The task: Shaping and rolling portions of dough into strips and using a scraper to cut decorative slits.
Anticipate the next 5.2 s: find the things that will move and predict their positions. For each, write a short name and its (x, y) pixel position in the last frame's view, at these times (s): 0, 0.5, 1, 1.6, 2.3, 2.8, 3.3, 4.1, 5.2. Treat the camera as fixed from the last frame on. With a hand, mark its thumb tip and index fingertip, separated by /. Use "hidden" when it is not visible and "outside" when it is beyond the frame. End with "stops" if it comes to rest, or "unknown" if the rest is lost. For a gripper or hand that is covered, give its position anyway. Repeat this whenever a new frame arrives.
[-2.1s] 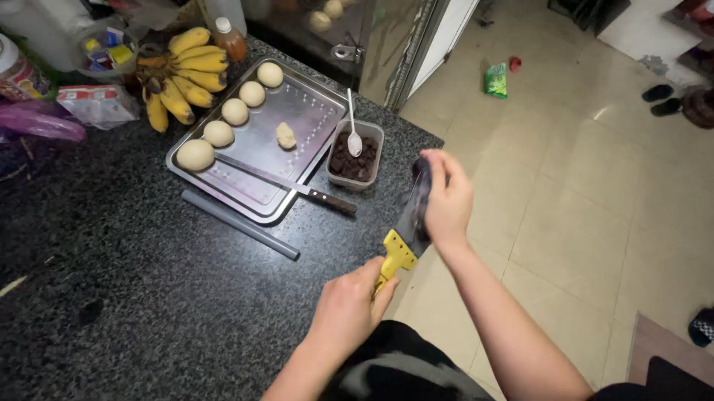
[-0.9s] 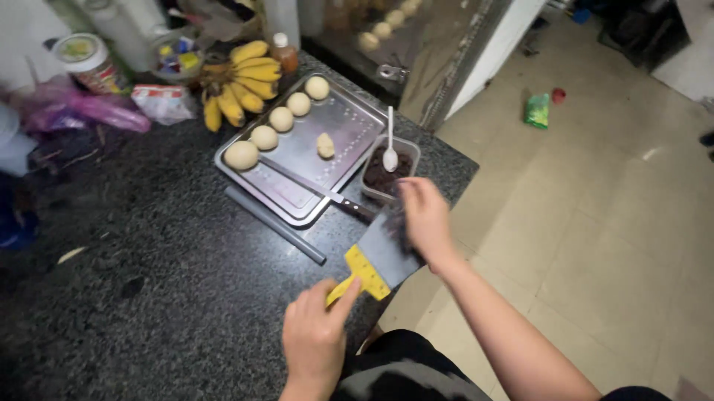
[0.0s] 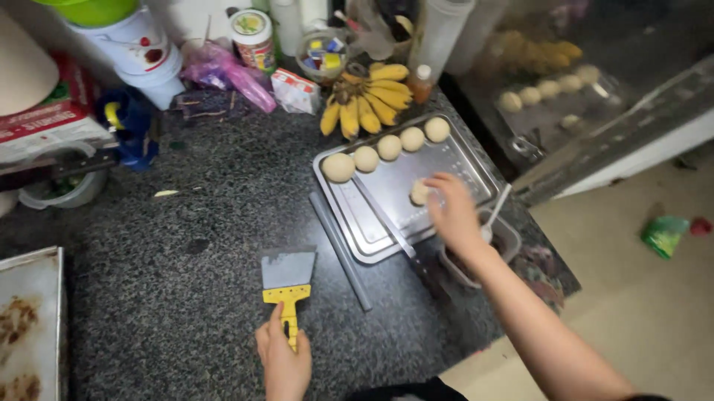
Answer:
yellow-handled scraper: (287, 293) (273, 309) (325, 262) (382, 235) stops
gray rolling pin: (340, 251) (340, 251) (340, 251) (340, 251) (331, 246) (328, 274) (318, 250) (259, 317) (249, 344)
dough portion: (365, 159) (368, 155) (380, 153) (366, 256) (239, 357) (236, 363) (287, 311) (291, 322) (291, 322)
left hand: (299, 338)/(280, 306) (296, 347)/(269, 324) (345, 302)/(323, 273) (341, 266)/(361, 262) (236, 359)/(221, 355) (201, 347)/(212, 345) (276, 312)/(262, 313) (201, 329)/(167, 318) (223, 353)/(193, 333)
right hand: (432, 198)/(427, 185) (376, 166)/(359, 149) (378, 164)/(383, 143) (361, 272)/(365, 238) (342, 284)/(351, 253) (345, 320)/(347, 296) (325, 288)/(335, 277) (295, 326)/(287, 309) (275, 319)/(273, 286)

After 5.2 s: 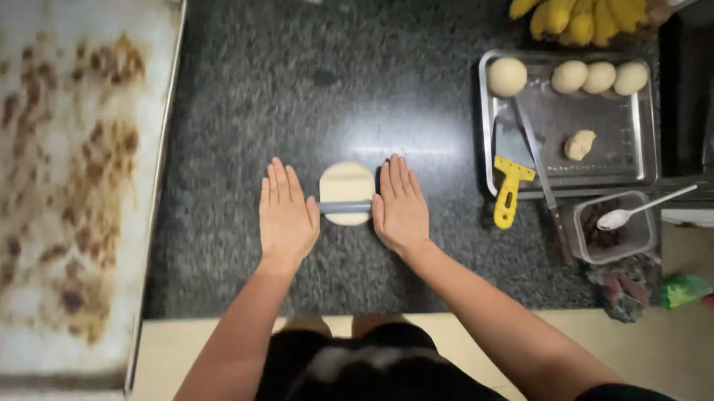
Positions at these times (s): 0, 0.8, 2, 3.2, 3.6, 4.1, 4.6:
gray rolling pin: (346, 207) (345, 226) (358, 257) (449, 133) stops
left hand: (311, 201)/(289, 168) (313, 223)/(299, 193) (292, 275)/(293, 250) (347, 209)/(347, 180) (348, 217)/(352, 183) (335, 210)/(340, 181) (347, 228)/(350, 201)
right hand: (374, 196)/(384, 163) (379, 217)/(378, 187) (419, 276)/(420, 261) (362, 207)/(354, 193) (360, 212)/(355, 187) (377, 202)/(364, 181) (362, 227)/(354, 202)

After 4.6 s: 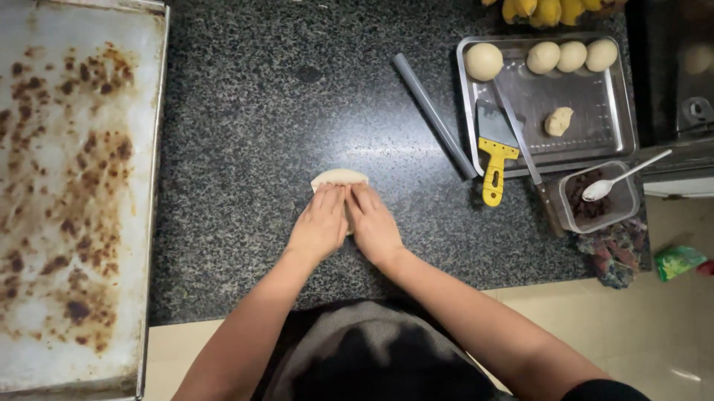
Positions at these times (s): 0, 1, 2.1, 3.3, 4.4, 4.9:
dough portion: (339, 192) (342, 200) (349, 207) (344, 205) stops
left hand: (341, 215)/(343, 188) (336, 218)/(341, 194) (329, 222)/(338, 199) (336, 197)/(333, 195) (325, 199)/(325, 197) (315, 205)/(323, 193)
right hand: (357, 213)/(346, 189) (364, 208)/(349, 198) (368, 222)/(356, 197) (362, 207)/(352, 180) stops

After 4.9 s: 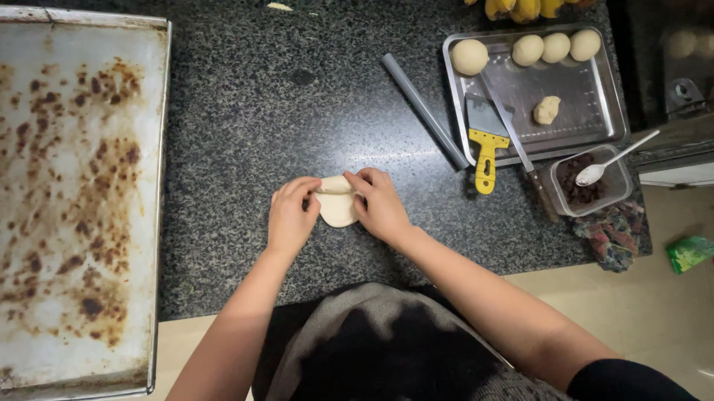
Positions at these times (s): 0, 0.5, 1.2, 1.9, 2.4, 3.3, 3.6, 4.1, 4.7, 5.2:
dough portion: (337, 199) (336, 198) (334, 197) (337, 196) (335, 186) (347, 204) (349, 202) (349, 191) (352, 198) (357, 198)
left hand: (312, 198)/(320, 186) (328, 195)/(319, 192) (299, 194)/(302, 188) (236, 193)/(243, 190) (258, 48)/outside (332, 221)/(340, 199) (341, 228)/(345, 198) (351, 235)/(354, 200) (340, 223)/(348, 194) (353, 234)/(358, 208)
right hand: (359, 201)/(346, 174) (357, 199)/(344, 173) (356, 200)/(345, 174) (357, 205)/(355, 163) (366, 213)/(362, 191) (369, 218)/(356, 193) (370, 224)/(363, 192) (366, 230)/(358, 198) (371, 222)/(363, 192) (374, 225)/(363, 207)

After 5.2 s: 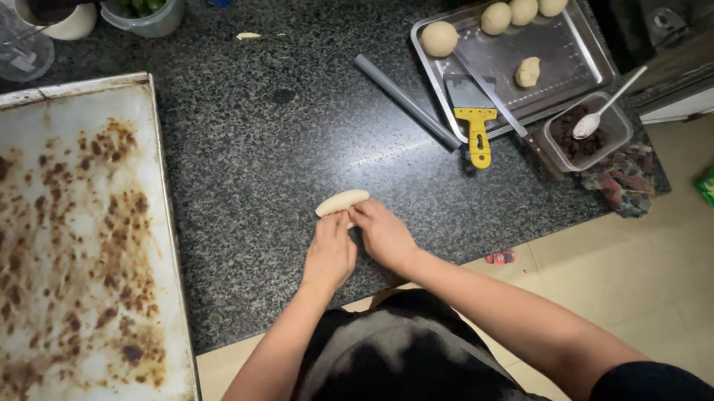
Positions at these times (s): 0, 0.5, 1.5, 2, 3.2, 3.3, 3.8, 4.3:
dough portion: (343, 204) (343, 215) (347, 224) hidden hidden (330, 208) (330, 274) (280, 218)
left hand: (346, 240)/(346, 213) (349, 253)/(347, 226) (348, 264)/(349, 237) (348, 224)/(335, 202) (337, 200)/(311, 167) (328, 176)/(296, 151) (316, 285)/(314, 248) (268, 246)/(271, 218)
right hand: (365, 226)/(350, 212) (360, 248)/(348, 225) (369, 254)/(354, 239) (348, 234)/(344, 208) (312, 201)/(315, 167) (327, 177)/(332, 135) (352, 281)/(347, 262) (307, 226)/(299, 203)

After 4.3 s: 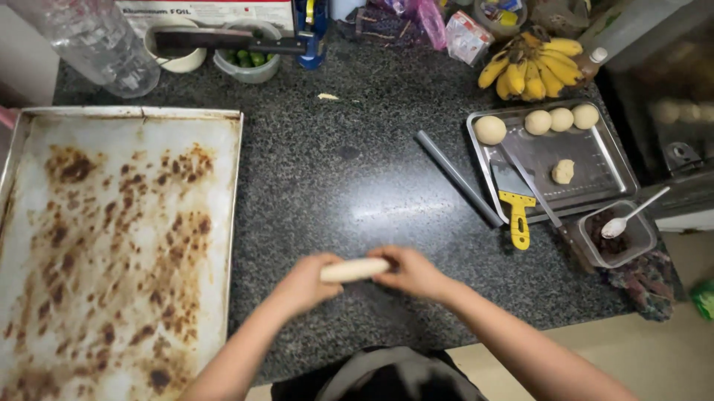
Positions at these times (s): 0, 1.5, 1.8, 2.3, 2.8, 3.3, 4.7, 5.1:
gray rolling pin: (459, 178) (459, 178) (459, 178) (459, 178) (459, 178) (466, 178) (400, 247) (404, 255)
dough portion: (355, 270) (324, 184) stops
dough portion: (538, 121) (538, 121) (540, 131) (546, 125) (420, 245) hidden (408, 251) (408, 251)
left hand: (337, 294)/(341, 267) (356, 247)/(356, 214) (388, 275)/(386, 247) (398, 296)/(394, 265) (401, 275)/(392, 248) (449, 227)/(442, 207) (380, 217)/(355, 189) (379, 249)/(362, 224)
right hand: (376, 281)/(369, 258) (528, 172)/(539, 150) (528, 143)/(552, 118) (543, 131)/(551, 111) (439, 253)/(419, 237) (478, 217)/(477, 189) (418, 210)/(424, 179) (435, 236)/(436, 209)

